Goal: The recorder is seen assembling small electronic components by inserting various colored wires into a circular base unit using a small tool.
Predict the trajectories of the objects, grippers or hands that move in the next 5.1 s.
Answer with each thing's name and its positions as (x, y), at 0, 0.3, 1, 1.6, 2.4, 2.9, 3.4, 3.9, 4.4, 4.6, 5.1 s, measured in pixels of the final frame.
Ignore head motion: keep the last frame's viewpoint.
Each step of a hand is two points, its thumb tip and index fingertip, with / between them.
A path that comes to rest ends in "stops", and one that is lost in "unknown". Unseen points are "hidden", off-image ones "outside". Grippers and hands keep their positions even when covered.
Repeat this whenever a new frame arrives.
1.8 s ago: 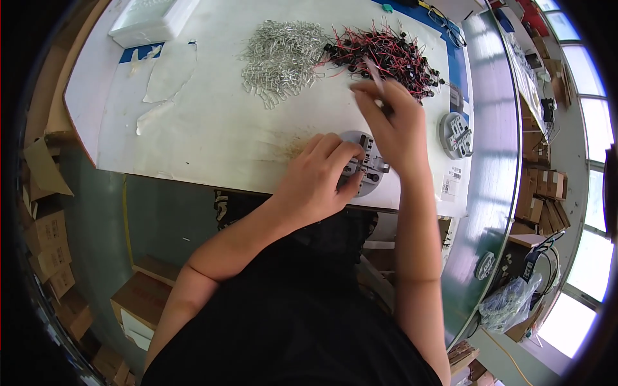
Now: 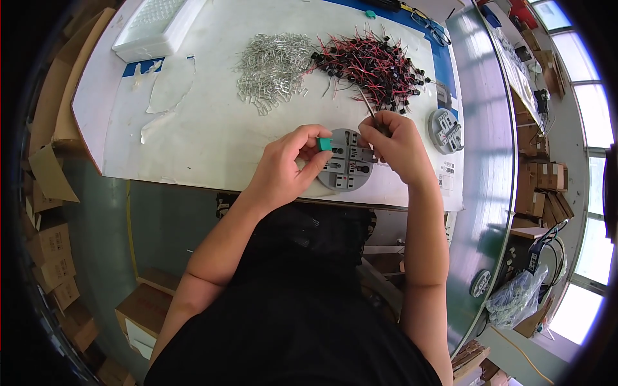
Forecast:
round gray plastic base: (345, 160) (351, 160) (407, 163) (409, 166) (339, 163) (340, 161) (341, 162) (340, 159) (338, 162) (340, 160) (360, 168)
small flat screwdriver: (375, 119) (370, 120) (427, 163) (417, 144) (349, 176) (348, 174) (348, 174) (341, 171) (340, 170) (342, 170) hidden
small green block: (324, 144) (324, 142) (351, 135) (330, 128) hidden hidden hidden hidden hidden hidden hidden
left hand: (326, 154)/(327, 135) (326, 152)/(327, 133) (351, 147)/(357, 125) (347, 186)/(368, 128) (331, 202)/(328, 127) (332, 203)/(329, 127) (331, 203)/(329, 127) (333, 202)/(330, 126) (334, 204)/(327, 129) (333, 203)/(327, 128) (311, 177)/(317, 140)
right hand: (358, 133)/(363, 130) (355, 131)/(358, 129) (417, 161)/(413, 156) (400, 145)/(406, 132) (356, 180)/(370, 189) (353, 178)/(365, 189) (352, 177)/(363, 188) (346, 174)/(358, 186) (349, 174)/(363, 185) (351, 174)/(367, 186) (334, 197)/(348, 180)

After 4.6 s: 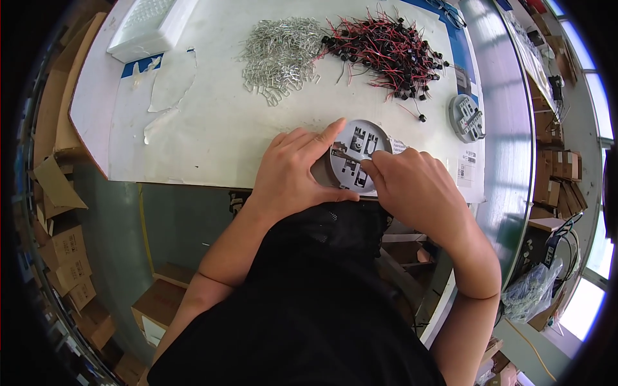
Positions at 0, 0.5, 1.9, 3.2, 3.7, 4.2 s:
round gray plastic base: (360, 155) (383, 165) (529, 215) stops
round gray plastic base: (466, 118) (466, 118) (441, 103) (368, 153) stops
small flat screwdriver: (360, 162) hidden hidden (420, 182) (401, 215) (422, 203)
small green block: hidden hidden (322, 125) (365, 142) (367, 161) (368, 177)
black buzzer with wires: (422, 118) (422, 118) (422, 118) (388, 182) (383, 193) (387, 199)
left hand: (351, 197)/(343, 118) (327, 170)/(332, 131) (337, 164)/(329, 113) (365, 172)/(373, 155) (367, 205)/(378, 186) (373, 206)/(379, 191)
right hand: (369, 167)/(386, 179) (353, 192)/(366, 173) (459, 121)/(458, 129) (377, 185)/(393, 178) (380, 196)/(381, 196) (375, 206)/(388, 196)

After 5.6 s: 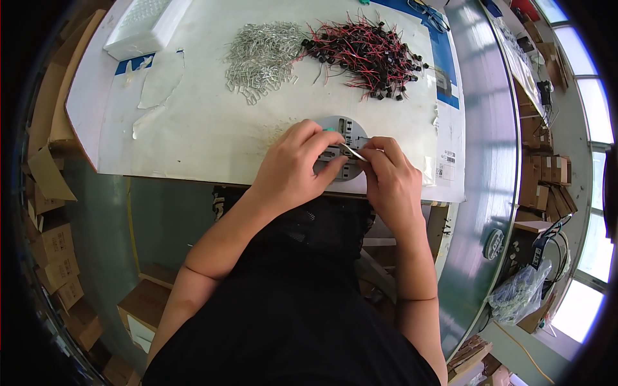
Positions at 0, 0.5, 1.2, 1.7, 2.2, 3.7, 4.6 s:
small flat screwdriver: (363, 159) (432, 159) (318, 69) (333, 67) (361, 76) (364, 112) (379, 105)
small green block: (328, 130) (333, 115) (309, 129) (290, 141) (309, 127) (313, 136) (320, 124)
left hand: (338, 160)/(339, 142) (346, 157)/(345, 124) (320, 156)/(313, 140) (298, 151)/(291, 131) (313, 138)/(311, 118) (317, 146)/(317, 126) (323, 135)/(326, 116)
right hand: (365, 163)/(363, 155) (412, 137)/(399, 164) (312, 79)/(313, 73) (324, 90)/(325, 81) (349, 92)/(351, 86) (353, 127)/(356, 129) (359, 107)/(359, 124)

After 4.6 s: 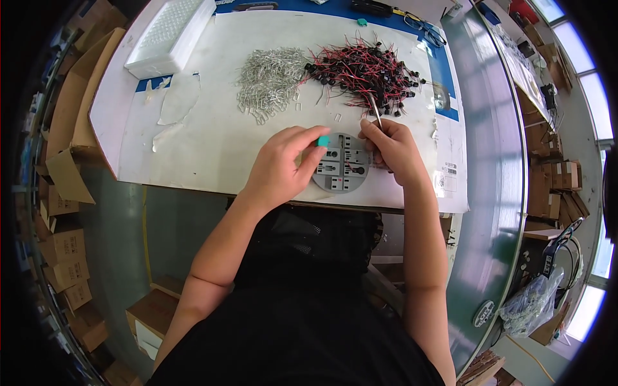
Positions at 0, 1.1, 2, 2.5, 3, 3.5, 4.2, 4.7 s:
small flat screwdriver: (379, 122) (403, 135) (345, 170) (344, 171) (344, 173) (339, 170) (326, 162) (334, 165)
left hand: (326, 151)/(328, 133) (345, 194)/(343, 138) (333, 198)/(321, 128) (335, 197)/(321, 128) (333, 200)/(321, 129) (333, 199)/(324, 128) (331, 196)/(323, 129) (328, 198)/(321, 128)
right hand: (359, 124)/(361, 140) (407, 133)/(388, 137) (349, 173)/(362, 179) (346, 177)/(361, 184) (348, 175)/(361, 181) (350, 180)/(358, 181) (334, 164)/(358, 175) (345, 175)/(366, 178)

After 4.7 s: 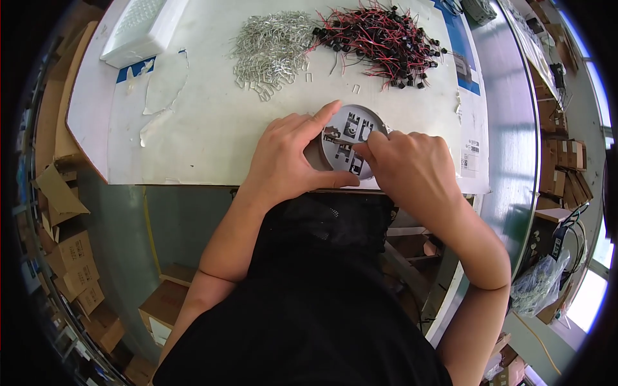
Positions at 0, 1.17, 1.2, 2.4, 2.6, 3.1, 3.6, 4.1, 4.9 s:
round gray plastic base: (353, 142) (522, 172) (520, 171) (524, 203) stops
round gray plastic base: hidden (520, 27) (520, 27) (511, 50) (491, 81) (481, 78) (363, 147) (362, 145) (371, 149)
stack of round gray bases: hidden (515, 32) (515, 32) (501, 53) (475, 85) (469, 87) stops
small flat screwdriver: (353, 145) hidden hidden hidden hidden hidden hidden (435, 33) (453, 155)
small green block: hidden (297, 126) (297, 126) (299, 128) (299, 129) (311, 133) (303, 105) (312, 109) (341, 126)
left hand: (348, 183)/(338, 104) (301, 138)/(301, 121) (303, 137)/(304, 120) (297, 133)/(300, 126) (305, 132)/(307, 123) (314, 138)/(318, 124) (319, 139)/(316, 111) (328, 153)/(324, 116) (365, 159)/(357, 117)
right hand: (366, 156)/(390, 160) (531, 166)/(534, 167) (531, 161)/(536, 162) (480, 70)/(506, 57) (468, 112)/(490, 75) (466, 99)/(489, 73) (376, 157)/(381, 107) (443, 54)/(441, 46) (411, 144)/(407, 129)

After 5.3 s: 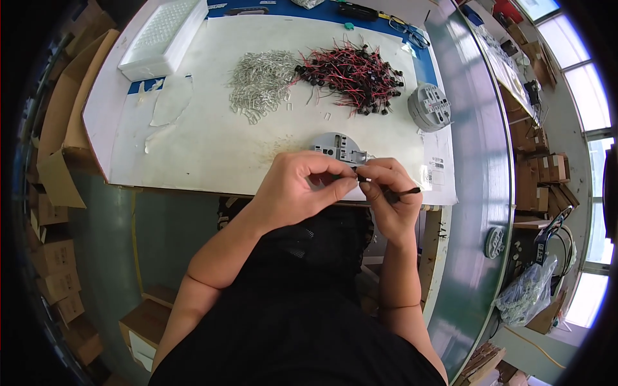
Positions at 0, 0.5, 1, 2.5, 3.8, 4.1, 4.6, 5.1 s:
small flat screwdriver: (399, 194) (386, 186) (374, 179) (422, 170) (368, 103) (370, 122) (363, 119) (364, 126)
small green block: hidden hidden hidden (334, 127) (294, 155) (313, 146) stops
black buzzer with wires: (360, 178) (351, 224) (354, 172) stops
left hand: (350, 187)/(349, 176) (340, 227)/(338, 223) (332, 170)/(325, 170) (344, 170)/(343, 133) (303, 158)/(296, 145) (318, 155)/(315, 142) (316, 159)/(316, 142) (316, 160)/(315, 142)
right hand: (358, 185)/(360, 171) (348, 227)/(349, 218) (357, 179)/(358, 168) (412, 153)/(378, 162) (348, 124)/(349, 116) (351, 142)/(358, 131) (348, 142)/(354, 123) (347, 137)/(359, 143)

